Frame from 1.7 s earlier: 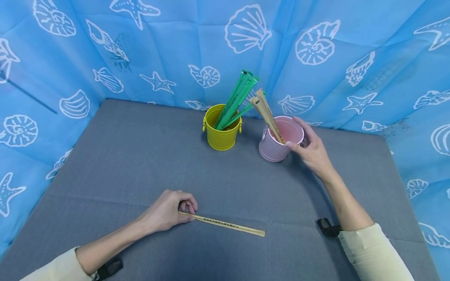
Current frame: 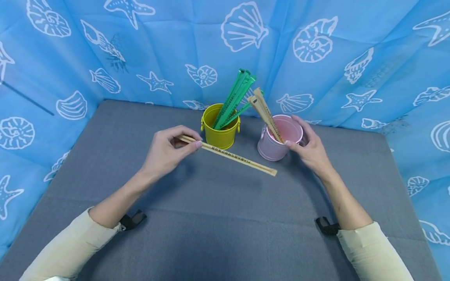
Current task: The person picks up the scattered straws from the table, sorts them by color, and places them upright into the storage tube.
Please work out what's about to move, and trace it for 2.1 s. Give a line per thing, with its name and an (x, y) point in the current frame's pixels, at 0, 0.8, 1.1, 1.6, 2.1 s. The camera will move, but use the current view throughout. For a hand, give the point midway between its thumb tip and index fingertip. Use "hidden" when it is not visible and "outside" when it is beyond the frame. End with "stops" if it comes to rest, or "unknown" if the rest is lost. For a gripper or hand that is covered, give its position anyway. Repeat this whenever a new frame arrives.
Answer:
tan paper-wrapped straw: (229, 155) (237, 114) (244, 117) (263, 124) (269, 128)
left hand: (205, 142) (220, 103) (231, 106) (254, 112) (263, 117)

